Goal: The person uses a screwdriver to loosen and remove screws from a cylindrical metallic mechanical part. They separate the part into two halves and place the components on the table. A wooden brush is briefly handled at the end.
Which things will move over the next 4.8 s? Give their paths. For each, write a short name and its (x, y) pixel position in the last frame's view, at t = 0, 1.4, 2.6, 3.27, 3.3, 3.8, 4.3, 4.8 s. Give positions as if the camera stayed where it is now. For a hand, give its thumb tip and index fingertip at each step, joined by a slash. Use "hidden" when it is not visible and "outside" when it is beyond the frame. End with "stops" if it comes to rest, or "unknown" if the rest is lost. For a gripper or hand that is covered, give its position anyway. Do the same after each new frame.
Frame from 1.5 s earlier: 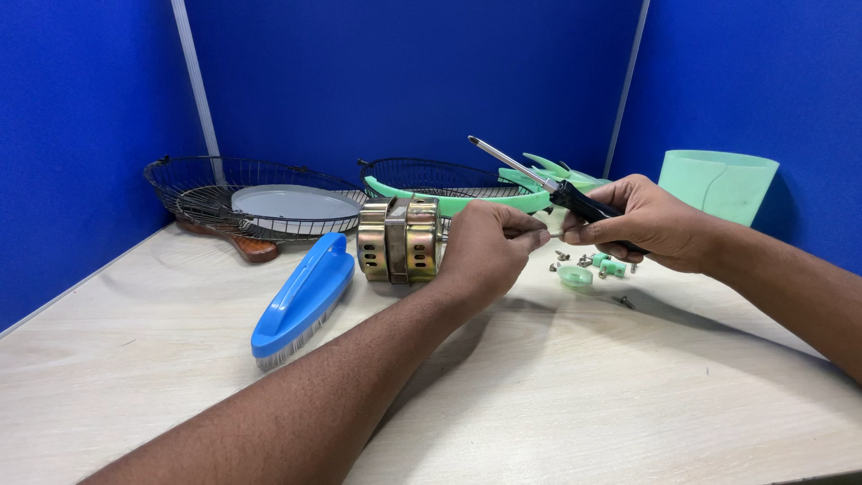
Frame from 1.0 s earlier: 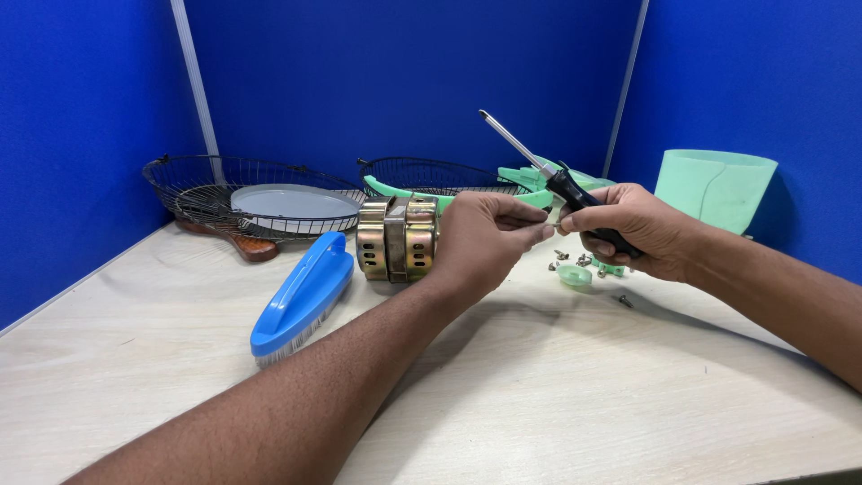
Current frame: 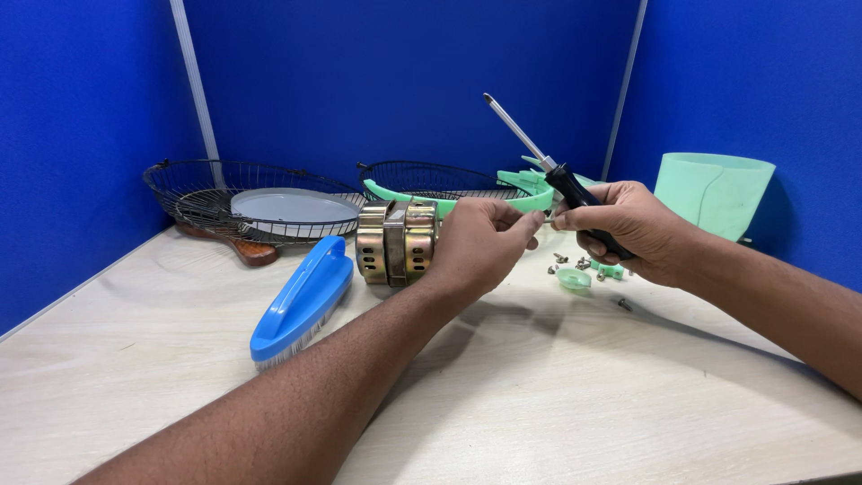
black-handled screwdriver: (562, 179) (551, 200) (558, 201) (555, 206) (554, 207) (550, 209) (544, 225) (546, 225)
brass rear motor housing half: (372, 244) (372, 244) (385, 277) hidden hidden hidden hidden (385, 270)
motor stator with copper windings: (395, 244) (395, 244) (401, 277) (407, 216) (408, 216) (408, 213) (409, 210) (413, 258)
brass front motor housing half: (422, 242) (422, 242) (430, 258) (442, 249) (444, 252) (448, 256) (437, 226) (441, 261)
silver rotor with shaft: hidden hidden (465, 248) (481, 259) (483, 258) (483, 262) (489, 244) (474, 256)
small metal screw: (548, 220) (545, 239) hidden hidden hidden hidden hidden hidden
left hand: (538, 222)/(529, 231) (540, 245)/(531, 237) (443, 237)/(408, 230) (456, 253)/(383, 198) (458, 251)/(379, 194) (455, 249)/(404, 206) (474, 230)/(392, 208) (412, 255)/(399, 228)
right hand: (561, 224)/(560, 219) (557, 239)/(555, 238) (562, 233)/(566, 237) (561, 237)/(563, 239) (561, 237)/(563, 239) (560, 240)/(564, 243) (579, 242)/(565, 244) (585, 230)/(567, 220)

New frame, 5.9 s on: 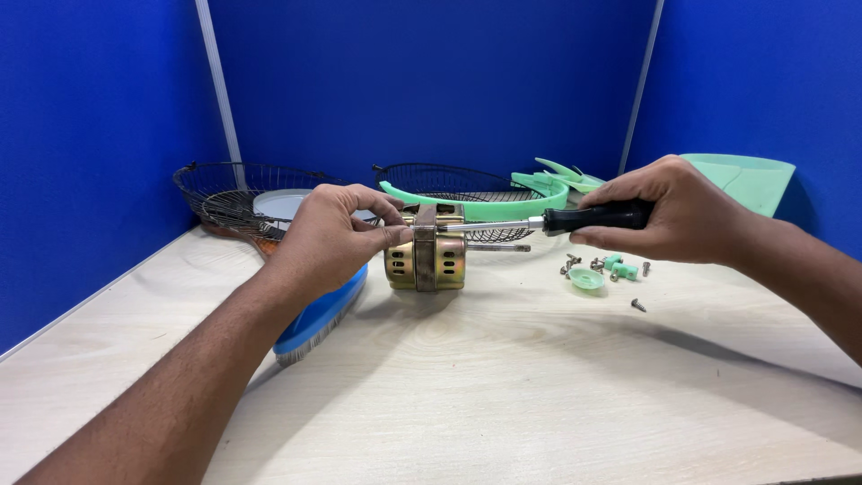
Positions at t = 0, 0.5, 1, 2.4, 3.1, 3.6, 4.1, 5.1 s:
left hand: (409, 238)/(403, 235) (414, 238)/(409, 230) (414, 233)/(406, 227) (403, 230)/(392, 233) (399, 229)/(390, 233) (400, 229)/(390, 233) (401, 237)/(394, 231) (413, 223)/(404, 217)
right hand: (593, 238)/(581, 218) (595, 248)/(578, 229) (594, 228)/(582, 238) (586, 256)/(584, 228) (593, 246)/(581, 232) (588, 255)/(581, 231) (592, 252)/(580, 247) (588, 241)/(587, 231)

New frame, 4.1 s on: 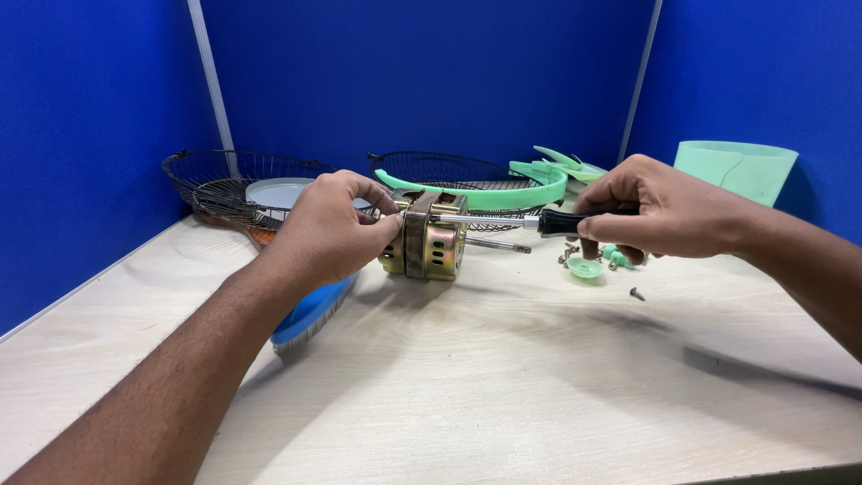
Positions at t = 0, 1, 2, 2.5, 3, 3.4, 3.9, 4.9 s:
left hand: (396, 225)/(388, 219) (408, 211)/(398, 204) (408, 209)/(398, 209) (408, 207)/(400, 212) (411, 209)/(399, 214) (406, 203)/(397, 216) (408, 204)/(397, 215) (412, 209)/(400, 215)
right hand: (590, 239)/(578, 234) (586, 227)/(585, 217) (597, 230)/(591, 224) (593, 231)/(595, 223) (590, 236)/(596, 207) (589, 236)/(589, 213) (602, 234)/(582, 216) (595, 244)/(580, 231)

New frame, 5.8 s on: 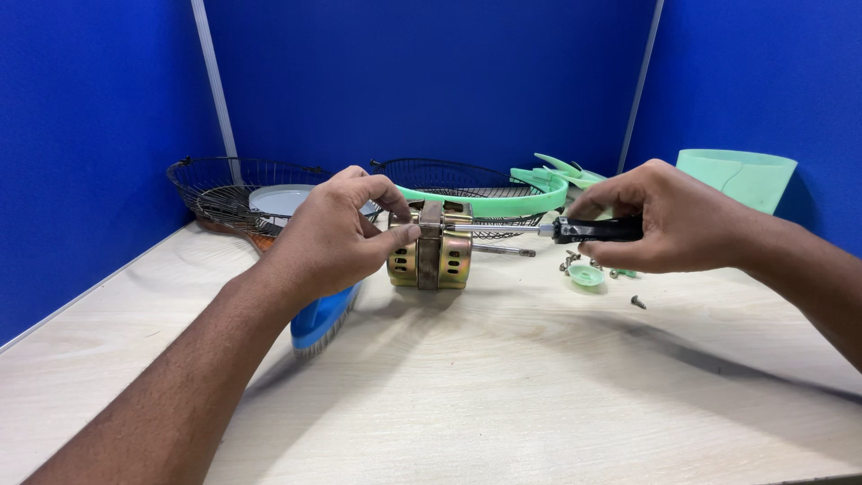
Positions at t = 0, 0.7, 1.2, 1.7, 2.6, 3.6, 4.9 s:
black-handled screwdriver: (562, 230) (567, 236) (567, 236) (566, 233) (552, 179) (524, 186) (540, 221)
brass rear motor housing half: (401, 256) (405, 258) (406, 256) (406, 255) (408, 254) (416, 262) (425, 233)
motor stator with copper windings: (428, 247) (430, 248) (431, 250) (433, 247) (434, 247) (441, 247) (450, 245)
brass front motor housing half: (455, 251) (460, 251) (461, 253) (461, 250) (463, 250) (470, 250) (477, 242)
silver rotor with shaft: (488, 249) (491, 254) (492, 254) (492, 253) (494, 253) (500, 254) (504, 245)
left hand: (407, 230)/(399, 227) (412, 235)/(401, 224) (411, 217)/(403, 216) (416, 228)/(411, 224) (410, 213)/(404, 223) (427, 210)/(420, 220) (453, 260)/(429, 182)
right hand: (594, 254)/(574, 223) (587, 257)/(586, 226) (591, 259)/(580, 235) (592, 256)/(579, 235) (539, 226)/(543, 222) (523, 221)/(532, 225) (522, 253)/(527, 253)

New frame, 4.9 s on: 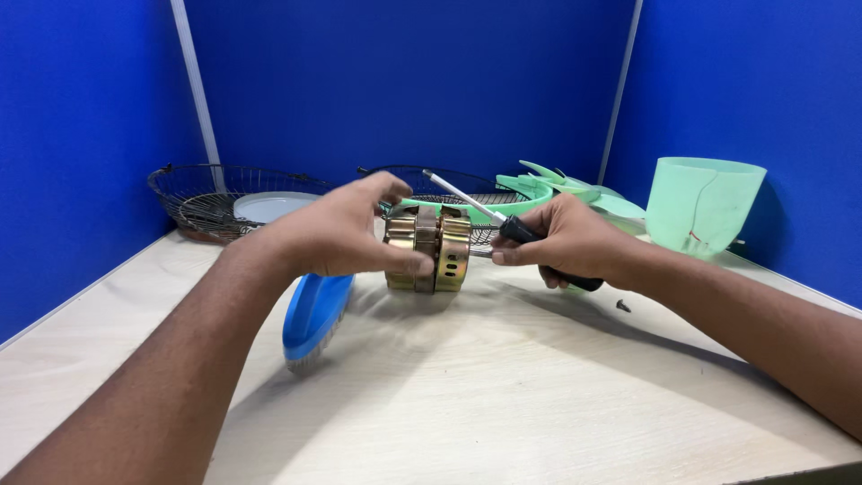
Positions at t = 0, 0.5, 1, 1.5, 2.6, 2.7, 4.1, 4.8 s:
black-handled screwdriver: (515, 229) (529, 222) (539, 223) (547, 228) (573, 183) (568, 179) (536, 252) (585, 201)
brass rear motor housing half: (400, 244) (369, 248) (358, 249) (356, 272) (340, 273) stops
brass front motor housing half: (454, 251) (475, 254) (490, 253) (503, 251) (514, 233) (503, 223) (498, 280) (551, 228)
silver rotor with shaft: (481, 253) (461, 249) (474, 254) (484, 254) (490, 225) (477, 219) (467, 292) (453, 218)
left hand: (429, 269)/(405, 192) (400, 288)/(371, 212) (379, 297)/(357, 213) (344, 297)/(335, 246) (492, 244)/(460, 217) (500, 243)/(462, 216) (477, 327)/(442, 309) (479, 244)/(447, 226)
right hand: (498, 261)/(503, 261) (523, 257)/(517, 255) (526, 260)/(532, 259) (536, 267)/(541, 265) (553, 207)/(554, 215) (547, 203)/(546, 212) (526, 313)/(503, 243) (549, 248)/(548, 207)

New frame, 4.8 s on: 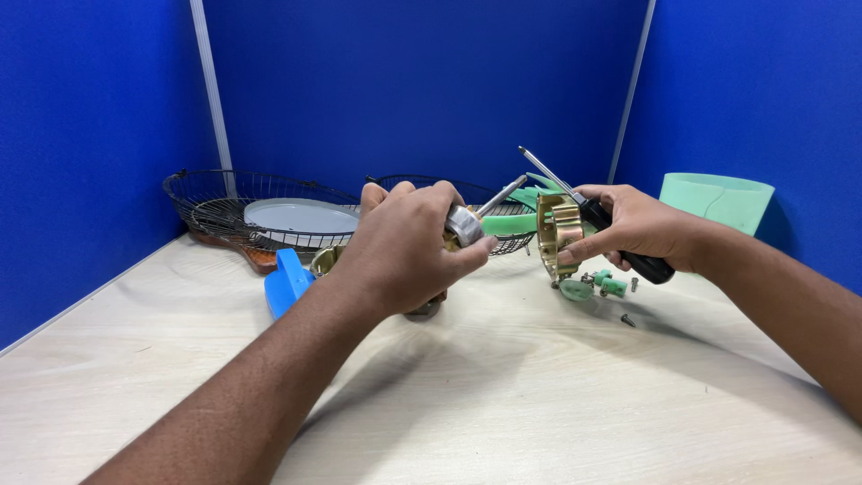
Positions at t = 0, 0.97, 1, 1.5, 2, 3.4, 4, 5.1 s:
black-handled screwdriver: (594, 213) (638, 228) (639, 228) (634, 251) (630, 253) (624, 269) hidden hidden
brass front motor housing half: (560, 238) (544, 282) stops
silver rotor with shaft: (463, 226) (491, 286) (492, 286) (470, 295) stops
blue scrub brush: (287, 286) (287, 286) (287, 286) (287, 286) (140, 311) (82, 316) stops
wooden brush: (244, 251) (244, 251) (244, 251) (244, 251) (244, 251) hidden hidden (162, 79)
left hand: (490, 252)/(459, 234) (508, 316)/(464, 279) (510, 315)/(465, 278) (340, 228)/(316, 205) (166, 278)/(166, 252) (254, 252)/(217, 242) (269, 252)/(267, 250) (196, 183)/(149, 138)
right hand: (558, 258)/(556, 217) (612, 220)/(623, 229) (617, 225)/(630, 232) (617, 258)/(628, 239) (615, 262)/(620, 244) (587, 224)/(589, 209) (509, 253)/(495, 235) (507, 264)/(492, 253)

